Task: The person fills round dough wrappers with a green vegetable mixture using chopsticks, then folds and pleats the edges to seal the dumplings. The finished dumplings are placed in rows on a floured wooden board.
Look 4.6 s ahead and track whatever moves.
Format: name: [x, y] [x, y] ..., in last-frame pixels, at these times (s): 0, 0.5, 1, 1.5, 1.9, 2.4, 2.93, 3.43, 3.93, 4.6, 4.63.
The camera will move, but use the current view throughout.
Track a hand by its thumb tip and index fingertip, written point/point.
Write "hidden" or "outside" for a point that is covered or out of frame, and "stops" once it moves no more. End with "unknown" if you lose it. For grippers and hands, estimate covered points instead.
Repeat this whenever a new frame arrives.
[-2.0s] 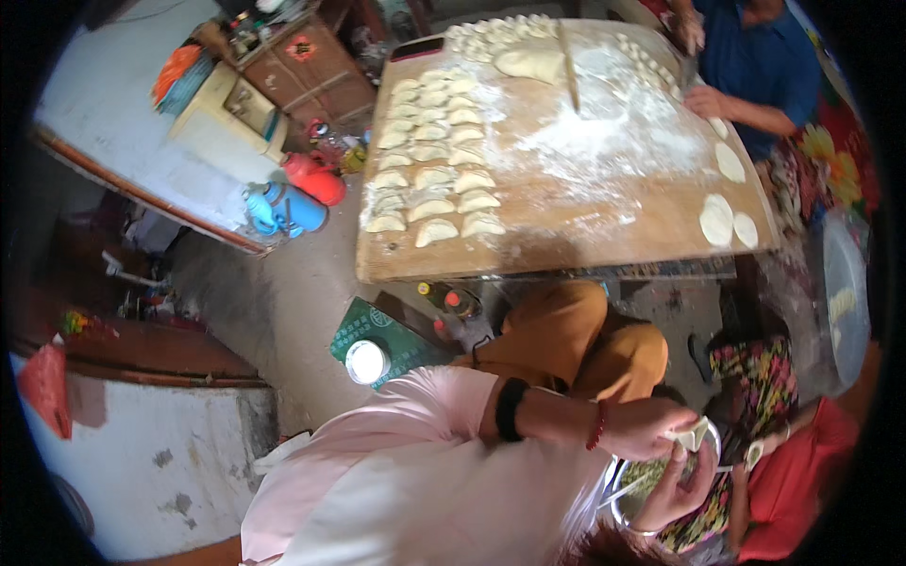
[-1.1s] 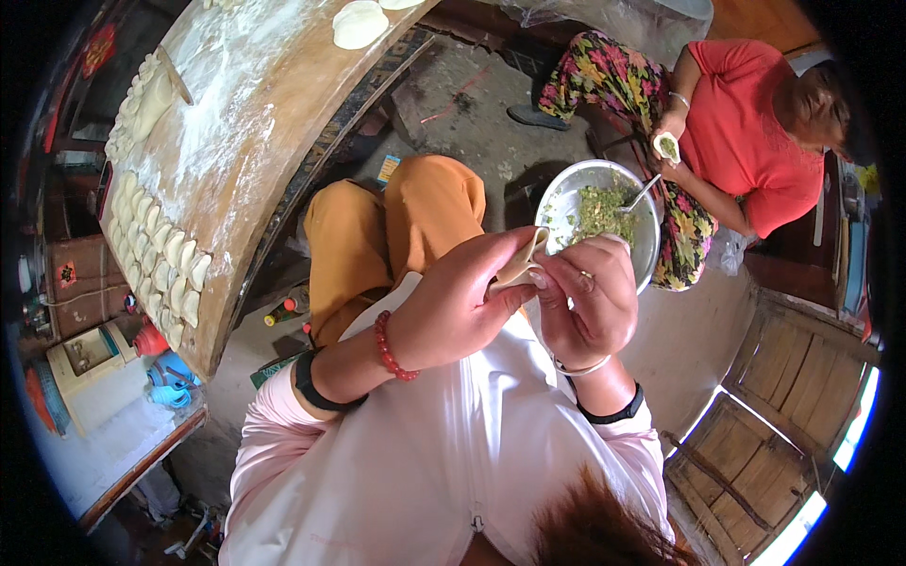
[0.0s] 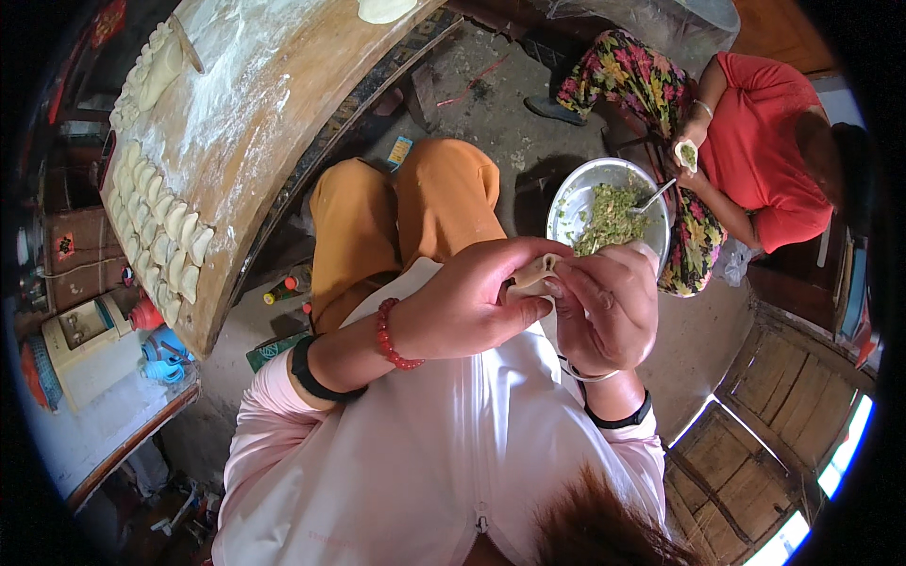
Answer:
pleated dumpling: [535, 276] [536, 278] [531, 287] [528, 292] [529, 292] [533, 287] [533, 282] [543, 271] [557, 253] [549, 248] [548, 248]
left hand: [547, 307]/[572, 254] [541, 306]/[557, 262] [543, 319]/[566, 274] [533, 312]/[558, 271] [527, 308]/[551, 271] [535, 316]/[559, 269] [543, 314]/[559, 264] [526, 272]/[555, 218] [551, 290]/[553, 211] [542, 275]/[551, 235] [542, 275]/[550, 237]
right hand: [548, 287]/[563, 268] [530, 304]/[548, 245] [542, 302]/[557, 285] [531, 316]/[547, 278] [523, 323]/[548, 279] [550, 309]/[562, 291] [552, 312]/[573, 287] [578, 230]/[515, 249] [599, 238]/[535, 227] [581, 241]/[526, 211] [581, 242]/[526, 212]

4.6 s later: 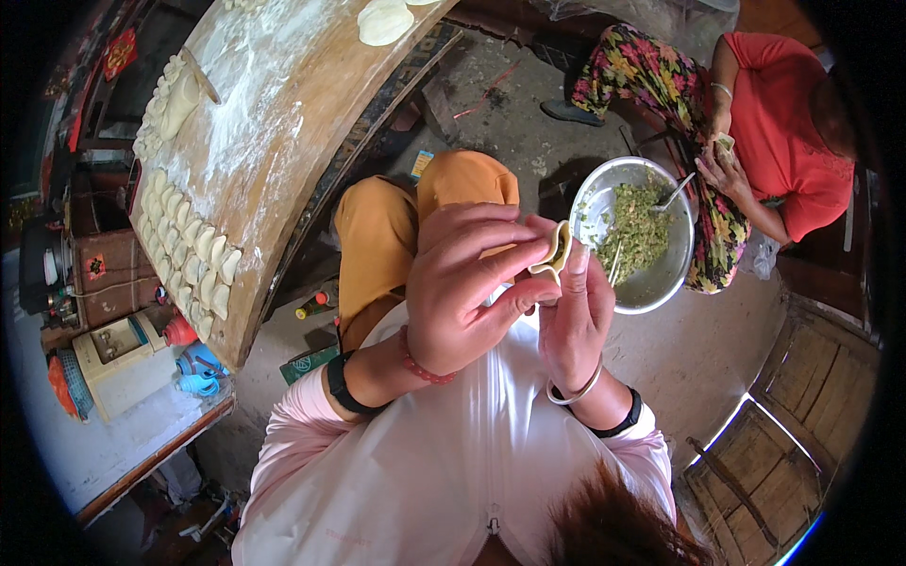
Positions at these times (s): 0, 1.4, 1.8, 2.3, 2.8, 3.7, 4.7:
pleated dumpling: [552, 255] [543, 281] [537, 292] [536, 300] [528, 306] [510, 308] [513, 288]
left hand: [547, 282]/[549, 244] [535, 293]/[542, 263] [523, 284]/[525, 285] [523, 313]/[527, 281] [514, 326]/[511, 292] [495, 332]/[496, 295] [497, 292]/[500, 279]
right hand: [585, 246]/[532, 220] [590, 230]/[506, 249] [587, 231]/[499, 259] [568, 232]/[494, 285] [556, 235]/[481, 283] [531, 237]/[471, 296] [538, 231]/[475, 261]

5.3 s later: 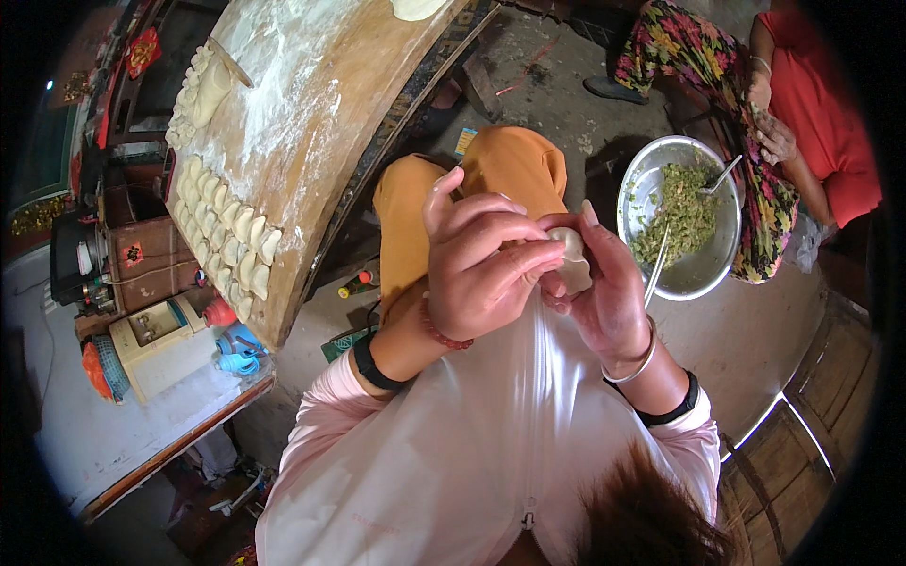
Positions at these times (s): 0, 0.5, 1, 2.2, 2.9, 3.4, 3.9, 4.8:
pleated dumpling: [569, 260] [574, 256] [548, 264] [490, 248] [537, 242] [534, 218] [493, 263] [297, 143]
left hand: [553, 261]/[553, 249] [551, 253]/[550, 229] [539, 287]/[556, 237] [479, 301]/[446, 274] [530, 291]/[518, 281] [521, 267]/[516, 261] [493, 294]/[500, 245] [313, 155]/[295, 148]
right hand: [594, 207]/[537, 228] [594, 201]/[541, 221] [600, 190]/[521, 216] [589, 200]/[485, 184] [613, 228]/[528, 190] [606, 188]/[519, 177] [512, 185]/[466, 209] [543, 174]/[506, 203]

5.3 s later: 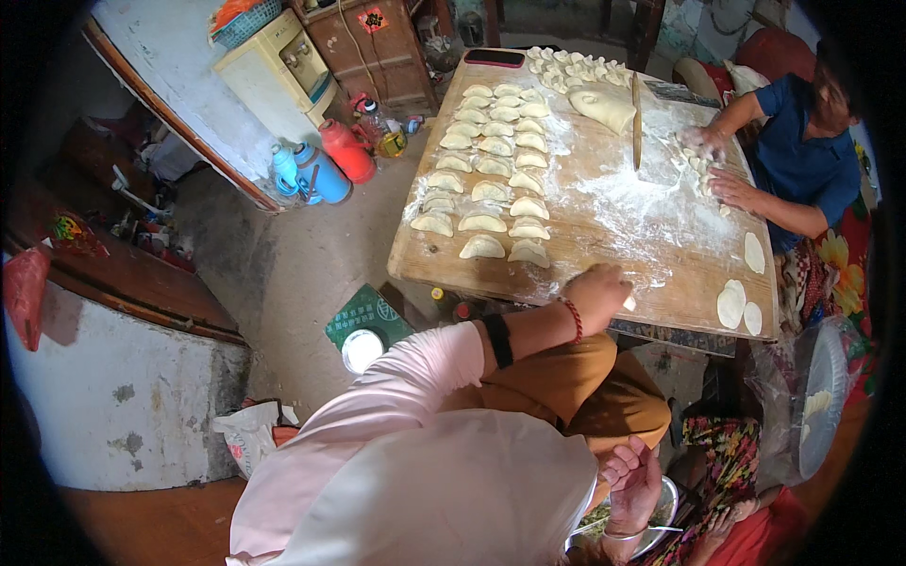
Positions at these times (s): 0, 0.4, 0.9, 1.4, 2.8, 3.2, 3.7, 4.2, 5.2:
pleated dumpling: [627, 300] hidden hidden hidden [559, 110] stops
left hand: [610, 299]/[623, 289] [607, 255]/[611, 248] [615, 278]/[618, 271] [585, 90]/[570, 78] [551, 113]/[554, 106] [550, 110]/[554, 94] [573, 164]/[577, 152] [599, 344]/[608, 321] [566, 342]/[572, 334]
right hand: [660, 451]/[636, 438] [663, 449]/[639, 438] [664, 446]/[641, 437] [658, 438]/[637, 432] [667, 425]/[648, 427] [662, 443]/[645, 438] [681, 419]/[664, 411] [726, 332]/[723, 335] [748, 309]/[752, 313]

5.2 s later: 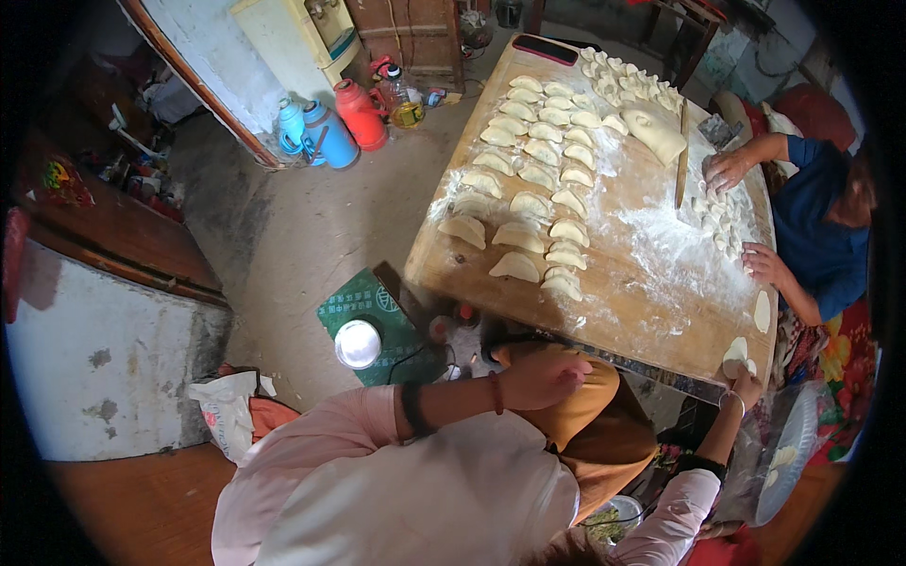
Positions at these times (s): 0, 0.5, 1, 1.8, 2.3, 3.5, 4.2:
round dough wrapper: [735, 365] [735, 367] [655, 522] [657, 539] [675, 503] [658, 515] [657, 512]
pair of white chopsticks: [571, 535] [571, 535] [571, 535] [571, 535] [571, 535] [563, 565] [555, 536]
left hand: [581, 384]/[587, 373] [678, 380]/[673, 391] [681, 503]/[672, 499] [676, 512]/[664, 537] [680, 471]/[675, 489] [672, 481]/[663, 500] [672, 478]/[662, 497]
right hand: [742, 362]/[745, 366] [746, 376]/[756, 359] [674, 518]/[672, 498] [656, 542]/[654, 534] [604, 552]/[607, 549] [573, 554]/[569, 554] [566, 536]/[559, 535]

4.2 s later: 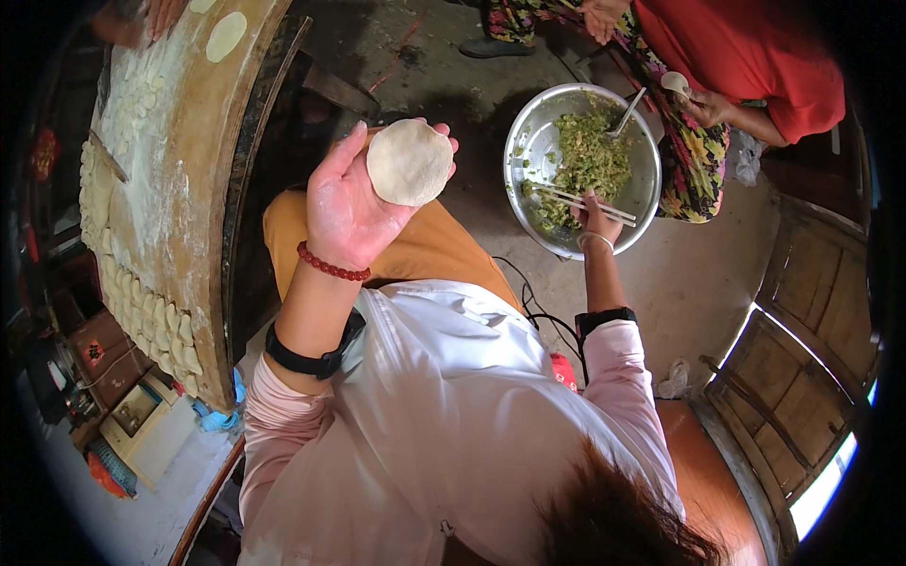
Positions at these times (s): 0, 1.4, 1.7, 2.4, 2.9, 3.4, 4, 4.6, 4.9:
round dough wrapper: [409, 161] [439, 184] [468, 195] [414, 230] [380, 240] [386, 249] [398, 247] [408, 243] [418, 251]
pair of white chopsticks: [583, 204] [588, 205] [618, 201] [503, 330] [477, 320] [515, 257] [511, 254] [538, 241] [543, 242]
dollop of green vegetable filling: hidden hidden [561, 160] [400, 240] [379, 240] [390, 246] [401, 247] [410, 240] [421, 246]
left hand: [360, 123]/[421, 119] [399, 133]/[463, 148] [436, 134]/[499, 163] [349, 168]/[444, 177] [314, 183]/[400, 182] [313, 186]/[414, 192] [325, 182]/[432, 194] [337, 172]/[446, 193] [353, 171]/[465, 205]
right hand: [588, 190]/[586, 197] [599, 196]/[595, 196] [636, 192]/[626, 193] [611, 354]/[615, 293] [619, 324]/[626, 262] [625, 214]/[596, 213] [615, 211]/[591, 212] [651, 186]/[616, 200] [639, 185]/[610, 201]

